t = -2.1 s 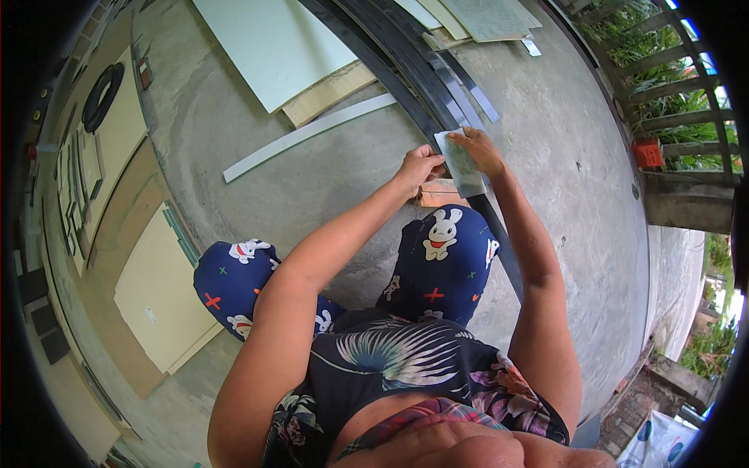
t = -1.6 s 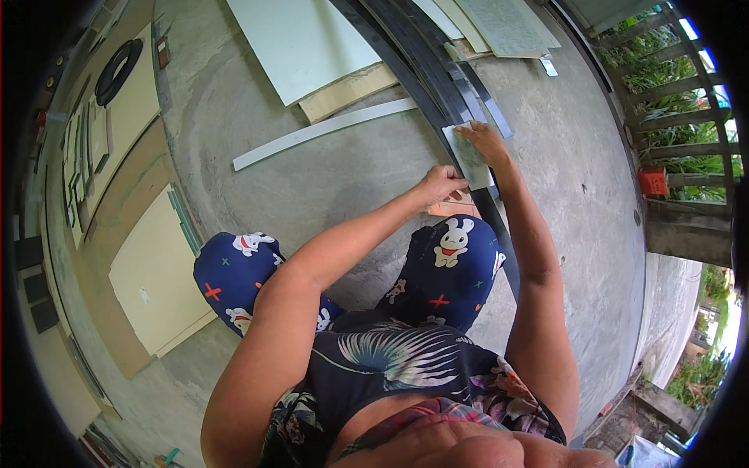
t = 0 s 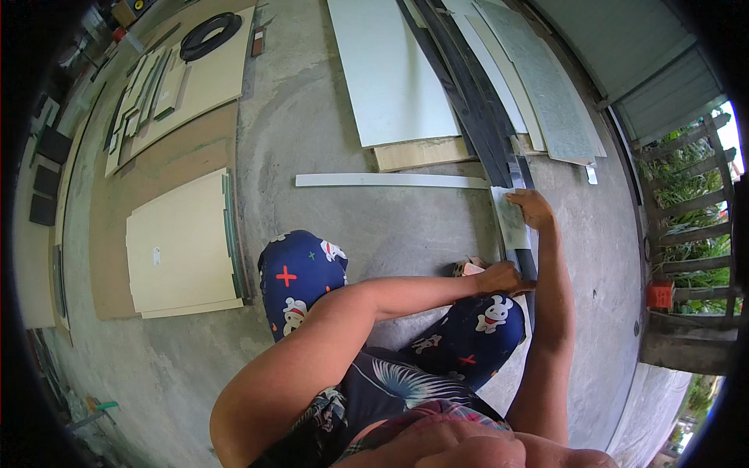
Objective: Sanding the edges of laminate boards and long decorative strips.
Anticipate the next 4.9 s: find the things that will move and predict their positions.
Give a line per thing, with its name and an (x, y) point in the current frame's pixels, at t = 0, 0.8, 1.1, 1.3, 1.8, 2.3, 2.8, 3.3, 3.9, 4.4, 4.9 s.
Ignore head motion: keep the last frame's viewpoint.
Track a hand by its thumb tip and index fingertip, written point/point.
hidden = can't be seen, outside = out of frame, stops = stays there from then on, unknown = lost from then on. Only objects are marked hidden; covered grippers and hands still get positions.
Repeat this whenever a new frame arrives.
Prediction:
blue-backed sandpaper sheet: (510, 218) (578, 145) (568, 279) (548, 232) (445, 260) (419, 286) (397, 332) (481, 352) hidden hidden hidden
long black decorative strip: (494, 170) (520, 115) (496, 2) outside (215, 50) (206, 92) (189, 83) hidden hidden hidden hidden
left hand: (521, 291)/(531, 286) (584, 227)/(581, 216) (643, 29)/(621, 14) unknown
right hand: (507, 200)/(505, 198) (641, 136)/(633, 120) (604, 274)/(595, 256) (581, 215)/(569, 205) (456, 226)/(446, 224) (423, 259)/(419, 258) (405, 299)/(413, 297) (469, 264)/(455, 235) unknown

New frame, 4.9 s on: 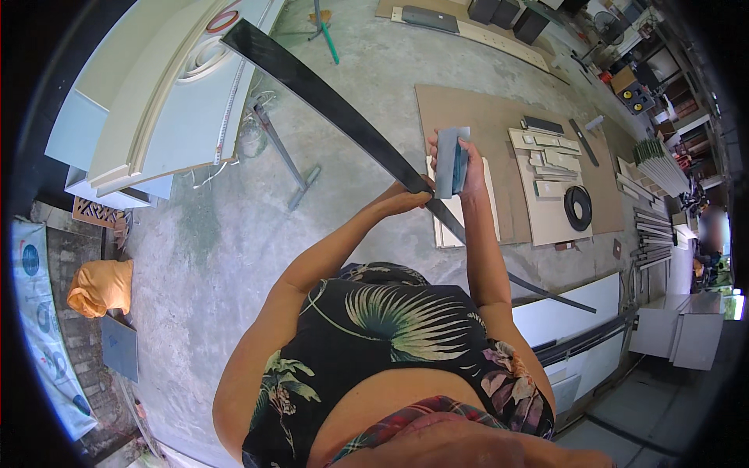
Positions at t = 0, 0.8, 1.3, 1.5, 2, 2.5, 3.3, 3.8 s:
blue-backed sandpaper sheet: (449, 161) (426, 127) (404, 122) (409, 122) (423, 128) (440, 143) (450, 142) (446, 162)
long black decorative strip: (446, 218) (449, 198) (443, 198) (445, 199) (446, 205) (444, 207) (448, 202) (456, 209)
left hand: (430, 196)/(434, 193) (439, 184)/(443, 178) (435, 185)/(442, 169) (436, 186)/(443, 171) (434, 188)/(438, 174) (435, 191)/(439, 178) (431, 184)/(438, 170) (438, 168)/(435, 168)
right hand: (464, 136)/(438, 133) (417, 122)/(422, 100) (404, 113)/(398, 99) (418, 110)/(401, 101) (427, 109)/(415, 104) (437, 123)/(436, 119) (450, 128)/(456, 122) (449, 150)/(455, 142)

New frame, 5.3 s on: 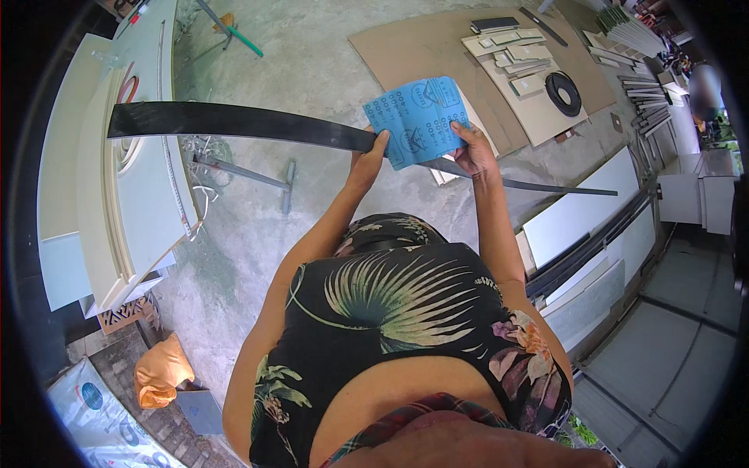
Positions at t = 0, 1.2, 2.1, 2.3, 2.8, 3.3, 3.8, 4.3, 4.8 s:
blue-backed sandpaper sheet: (418, 122) (356, 97) (388, 111) (381, 115) (380, 116) (371, 110) (370, 109) (342, 128) (342, 132)
long black decorative strip: (445, 166) (419, 162) (427, 166) (424, 168) (424, 167) (405, 161) (430, 165) (422, 159) (416, 160)
left hand: (386, 133)/(390, 127) (391, 137)/(396, 136) (402, 140)/(388, 118) (397, 140)/(392, 130) (393, 141)/(394, 134) (395, 140)/(388, 130) (417, 144)/(408, 129) (403, 143)/(400, 122) (406, 142)/(401, 120)
right hand: (454, 125)/(446, 119) (392, 105)/(387, 97) (406, 120)/(395, 118) (399, 125)/(390, 125) (390, 118)/(393, 116) (372, 128)/(385, 99) (382, 110)/(376, 94) (351, 121)/(340, 109) (343, 124)/(335, 120)

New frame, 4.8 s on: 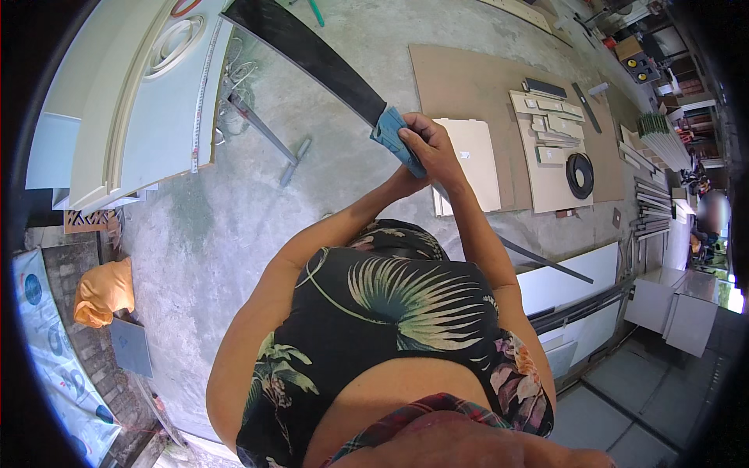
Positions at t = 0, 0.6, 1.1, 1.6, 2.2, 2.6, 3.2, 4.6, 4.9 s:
blue-backed sandpaper sheet: (397, 139) (383, 139) (368, 142) (336, 131) (180, 58) (366, 114) (413, 134) (445, 115) (437, 113)
long black decorative strip: (442, 191) (431, 185) (438, 195) (421, 188) (422, 173) (434, 172) (464, 177) (496, 197) (503, 198)
left hand: (441, 170)/(443, 149) (405, 166)/(402, 149) (383, 153)/(383, 155) (353, 133)/(352, 134) (199, 53)/(203, 52) (382, 119)/(382, 119) (426, 143)/(427, 138) (414, 152)/(422, 130) (447, 89)/(433, 50)
right hand: (402, 132)/(394, 125) (392, 135)/(389, 127) (405, 165)/(403, 161) (390, 164)/(392, 169) (396, 155)/(397, 159) (404, 146)/(406, 150) (419, 143)/(412, 121) (442, 140)/(466, 104) (435, 134)/(462, 101)

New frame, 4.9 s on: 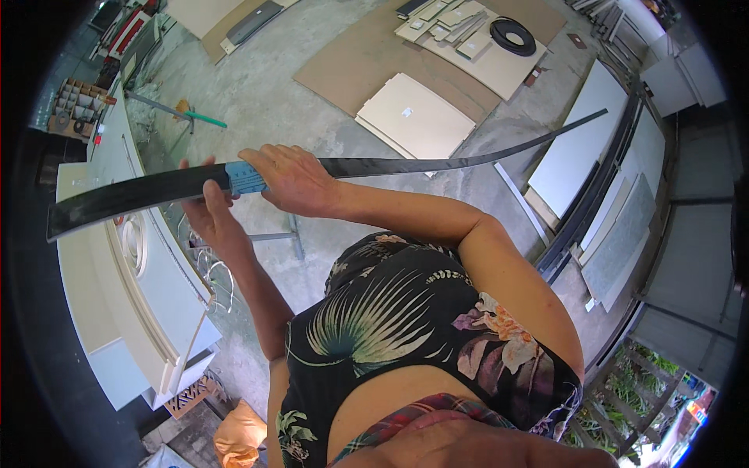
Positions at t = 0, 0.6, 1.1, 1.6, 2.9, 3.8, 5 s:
blue-backed sandpaper sheet: (247, 178) (266, 157) (356, 156) (329, 151) (429, 114) (336, 113) (258, 105)
long black decorative strip: (363, 167) (359, 153) (283, 163) (258, 162) (201, 203) (183, 264) (192, 167)
left hand: (208, 182)/(189, 165) (187, 140)/(171, 129) (35, 233)/(35, 217) (51, 292)/(52, 260) (103, 292)/(103, 266) (147, 360)/(139, 343) (159, 207)/(163, 193)
right hand: (268, 185)/(248, 153) (289, 157)/(269, 132) (370, 156)/(355, 138) (340, 152)/(326, 137) (430, 113)/(419, 102) (338, 112)/(324, 106) (270, 94)/(260, 89)

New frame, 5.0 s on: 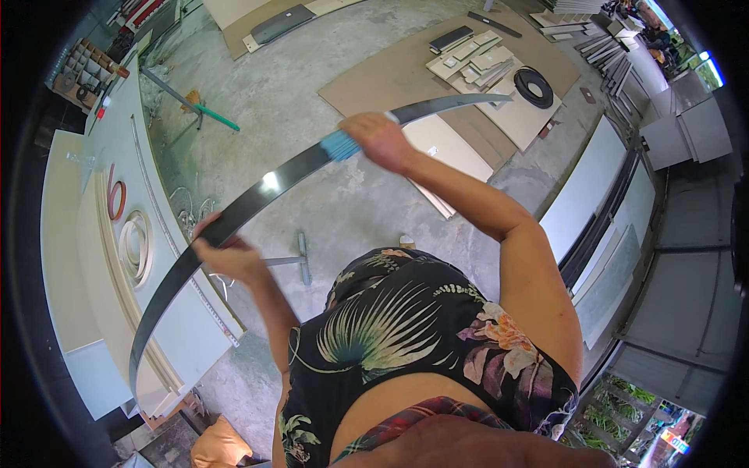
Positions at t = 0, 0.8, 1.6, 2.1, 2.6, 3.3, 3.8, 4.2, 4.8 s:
blue-backed sandpaper sheet: (342, 145) (461, 75) (436, 72) (508, 48) hidden hidden (488, 207) (462, 295) (462, 372)
long black decorative strip: (252, 201) (270, 169) (267, 173) (258, 194) (198, 307) (188, 322) (204, 310) (216, 307) (285, 274)
left hand: (198, 240)/(204, 223) (142, 324)/(144, 311) (256, 194)/(260, 174) (179, 280)/(181, 263) (179, 318)/(179, 303) (174, 325)/(176, 313) (192, 315)/(191, 312) (205, 306)/(203, 308) (309, 272)/(304, 270)
right hand: (358, 136)/(347, 126) (471, 71)/(460, 59) (449, 63)/(437, 50) (517, 50)/(507, 35) (554, 63)/(556, 48) unknown

